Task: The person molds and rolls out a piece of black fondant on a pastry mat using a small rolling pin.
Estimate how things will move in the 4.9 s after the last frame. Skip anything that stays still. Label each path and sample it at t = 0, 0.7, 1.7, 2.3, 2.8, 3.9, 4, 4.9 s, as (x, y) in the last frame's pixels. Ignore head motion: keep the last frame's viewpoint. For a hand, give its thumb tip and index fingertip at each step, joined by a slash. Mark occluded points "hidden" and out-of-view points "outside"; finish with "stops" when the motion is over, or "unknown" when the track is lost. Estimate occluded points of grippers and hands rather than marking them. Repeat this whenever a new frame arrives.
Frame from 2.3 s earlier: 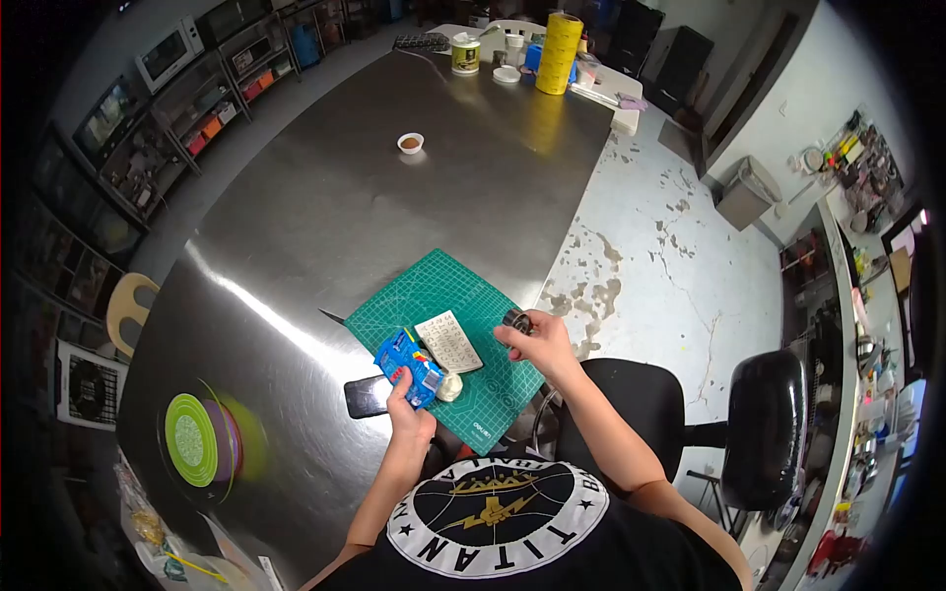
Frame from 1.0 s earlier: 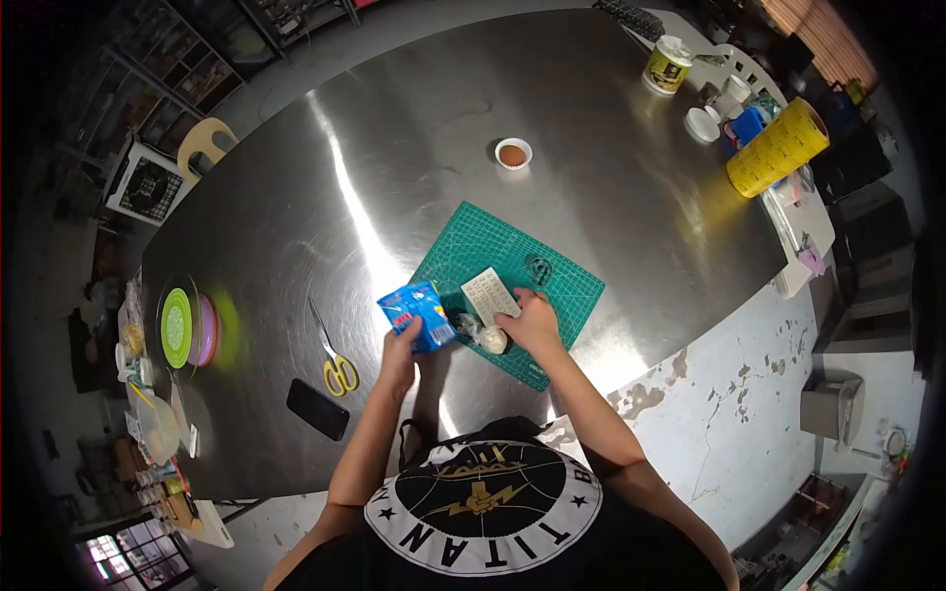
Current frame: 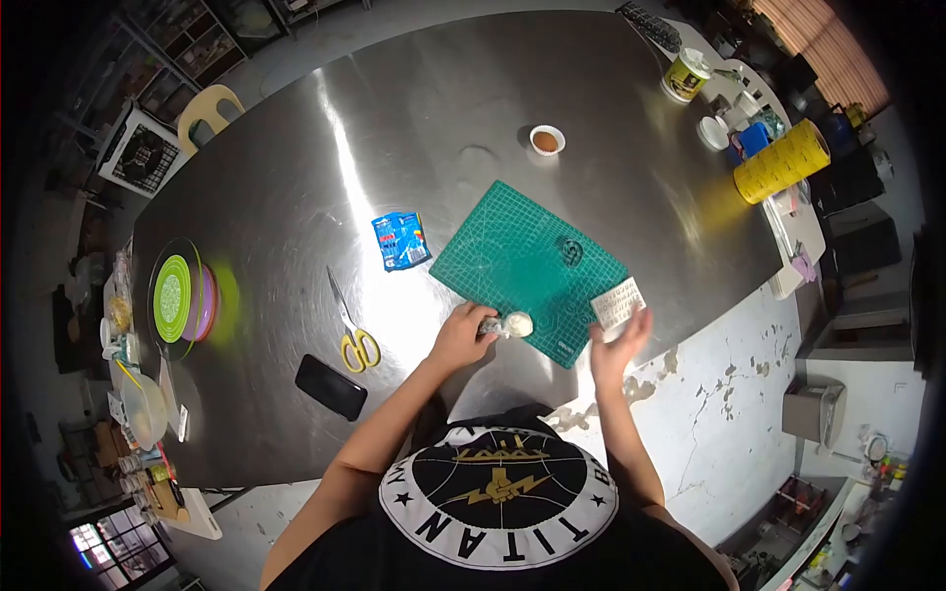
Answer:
clear plastic bag with white fondant: (508, 325) (482, 362) (485, 368) (486, 360) (478, 368) (478, 363) (478, 366) (480, 373)
left hand: (493, 335)/(493, 314) (473, 356)/(478, 353) (487, 383)/(486, 350) (479, 374)/(479, 364) (479, 359)/(477, 353) (472, 370)/(465, 343) (472, 371)/(464, 343) (463, 375)/(467, 369)
right hand: (605, 326)/(641, 304) (488, 366)/(486, 348) (497, 361)/(493, 350) (508, 345)/(509, 330) (484, 354)/(489, 347) (495, 356)/(491, 354) (492, 355)/(490, 356) (478, 367)/(482, 350)

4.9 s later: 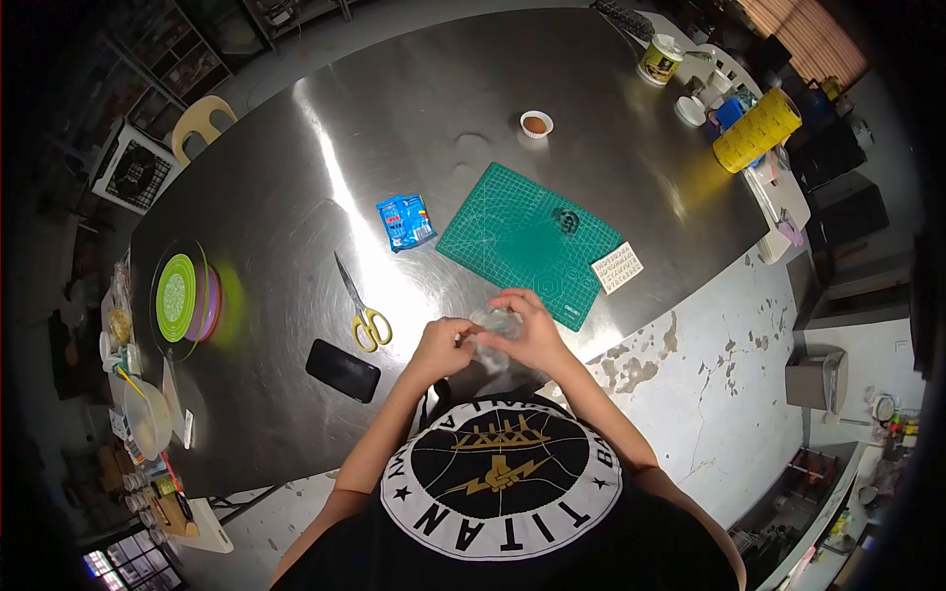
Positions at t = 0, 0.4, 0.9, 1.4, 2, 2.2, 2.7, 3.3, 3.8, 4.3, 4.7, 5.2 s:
clear plastic bag with white fondant: (494, 334) (494, 336) (482, 324) (476, 324) (488, 323) (490, 322) (489, 328) (479, 339) (486, 340) (475, 314) (477, 321) hidden
black fondant piece: hidden hidden hidden hidden hidden hidden (488, 302) (480, 318) (484, 319) (543, 325) (606, 335) (716, 382)
left hand: (477, 339)/(480, 333) (453, 329)/(459, 323) (426, 329)/(448, 306) (423, 344)/(443, 308) (473, 314)/(483, 300) (469, 325)/(478, 302) (481, 308)/(475, 303) (473, 302)/(475, 313) (470, 308)/(467, 306) (459, 303)/(452, 301) (471, 313)/(471, 299) (714, 352)/(723, 336)
right hand: (492, 327)/(494, 309) (535, 320)/(530, 318) (537, 323)/(506, 303) (525, 339)/(490, 291) (489, 310)/(504, 314) (508, 316)/(509, 302) (492, 308)/(500, 290) (476, 329)/(483, 309) (487, 316)/(480, 305) (546, 302)/(537, 306) (621, 303)/(606, 321) (729, 364)/(718, 365)

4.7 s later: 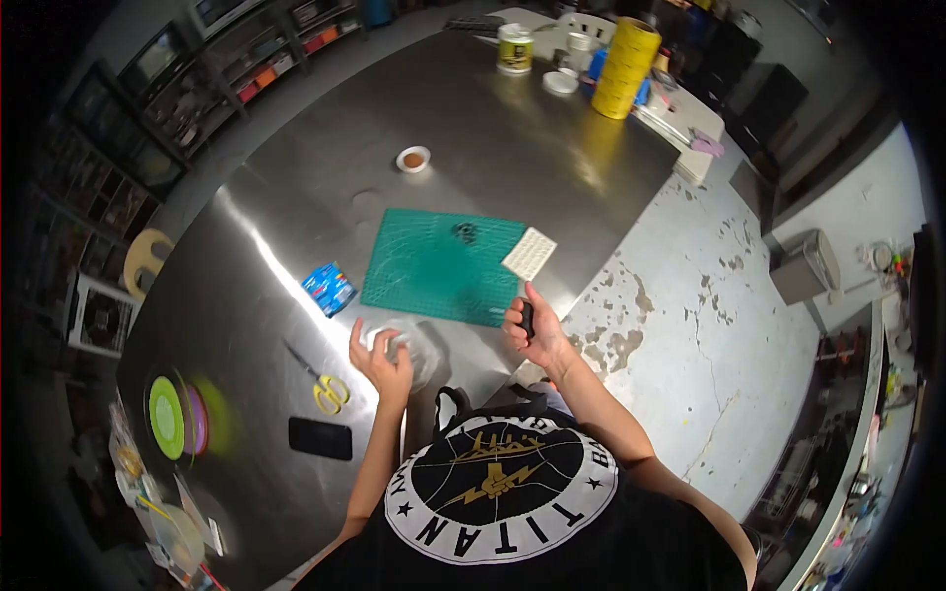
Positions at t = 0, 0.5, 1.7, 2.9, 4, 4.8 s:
black fondant piece: (526, 318) (673, 315) (824, 386) (861, 453) (872, 479) (869, 468)
left hand: (399, 346)/(393, 333) (654, 287)/(656, 269) (821, 384)/(823, 385) (860, 452)/(859, 455) (873, 479)/(871, 481) (868, 472)/(869, 467)
right hand: (530, 282)/(520, 305) (678, 293)/(668, 299) (826, 382)/(821, 386) (863, 448)/(861, 452) (873, 477)/(870, 482) (861, 491)/(859, 490)

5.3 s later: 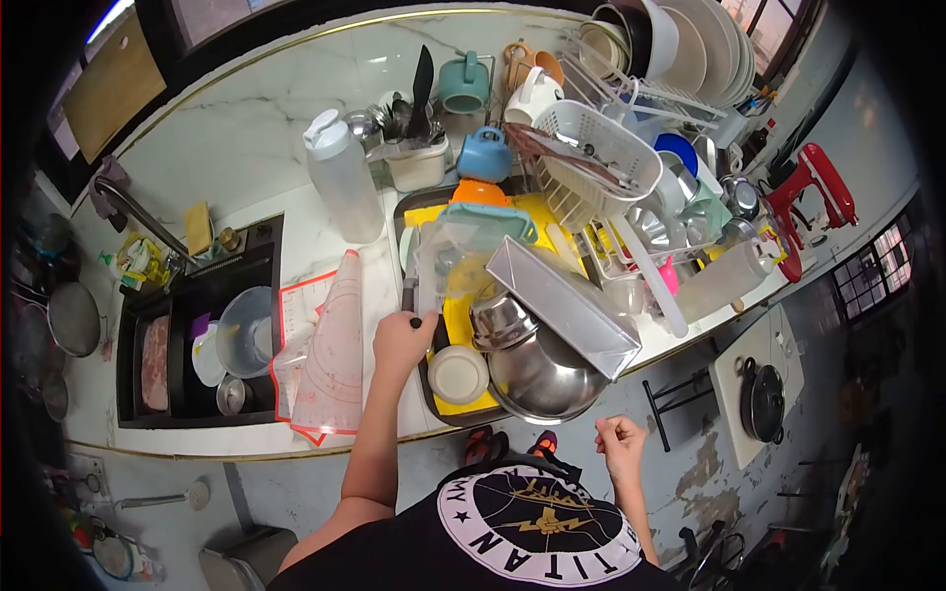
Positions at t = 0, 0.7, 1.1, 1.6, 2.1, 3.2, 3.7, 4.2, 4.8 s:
black fondant piece: (415, 322) (494, 552) outside outside outside hidden hidden hidden hidden
small translucent white rolling pin: (427, 276) (502, 450) (693, 587) outside outside hidden hidden hidden hidden
left hand: (431, 317)/(413, 332) (494, 526)/(494, 519) outside outside outside unknown
right hand: (599, 419)/(600, 432) (486, 511)/(471, 489) (751, 560)/(742, 555) outside outside unknown

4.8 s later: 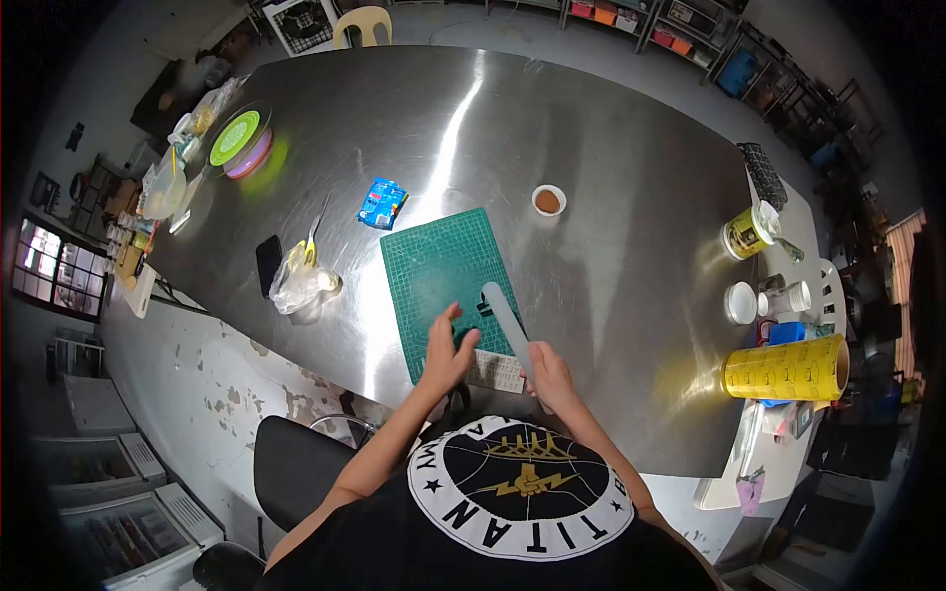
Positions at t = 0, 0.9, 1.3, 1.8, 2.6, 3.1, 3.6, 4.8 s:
black fondant piece: (461, 340) (461, 340) (461, 340) (461, 340) (461, 340) (461, 340) (461, 340) (441, 336)
small translucent white rolling pin: (516, 340) (483, 352) (488, 362) (470, 364) (451, 357) (489, 339) (482, 339) (494, 351)
left hand: (472, 331)/(458, 306) (444, 289)/(459, 312) (490, 329)/(489, 356) (395, 274)/(411, 310) (368, 268)/(385, 302) (460, 302)/(484, 334) (443, 285)/(476, 298) (440, 351)/(434, 320)
right hand: (533, 344)/(525, 353) (500, 384)/(513, 371) (505, 406)/(509, 421) (491, 403)/(507, 379) (475, 403)/(482, 373) (545, 354)/(504, 410) (496, 398)/(514, 356) (502, 390)/(514, 359)

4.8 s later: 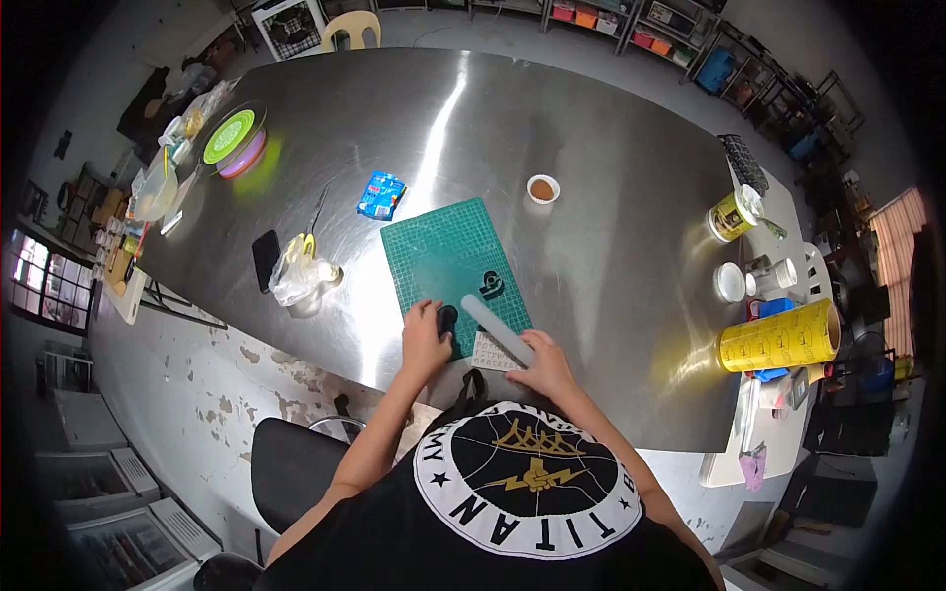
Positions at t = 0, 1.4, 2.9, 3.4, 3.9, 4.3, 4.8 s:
white alphabet mold: (495, 353) (499, 343) (545, 299) stops
black fondant piece: (446, 319) (467, 303) (484, 306) stops
small translucent white rolling pin: (500, 331) (501, 308) (482, 303) (486, 311) stops
green grid mat: (454, 276) (498, 294) (498, 283) stops
left hand: (446, 334)/(439, 303) (471, 316)/(468, 295) (458, 272)/(451, 255) (468, 280)/(469, 251) (483, 262)/(480, 231) (465, 287)/(468, 253) (474, 278)/(473, 247)
right hand: (510, 370)/(520, 338) (512, 345)/(514, 327) (500, 327)/(508, 309) (500, 318)/(513, 292) (510, 300)/(518, 271) (498, 315)/(508, 287) (504, 305)/(514, 278)

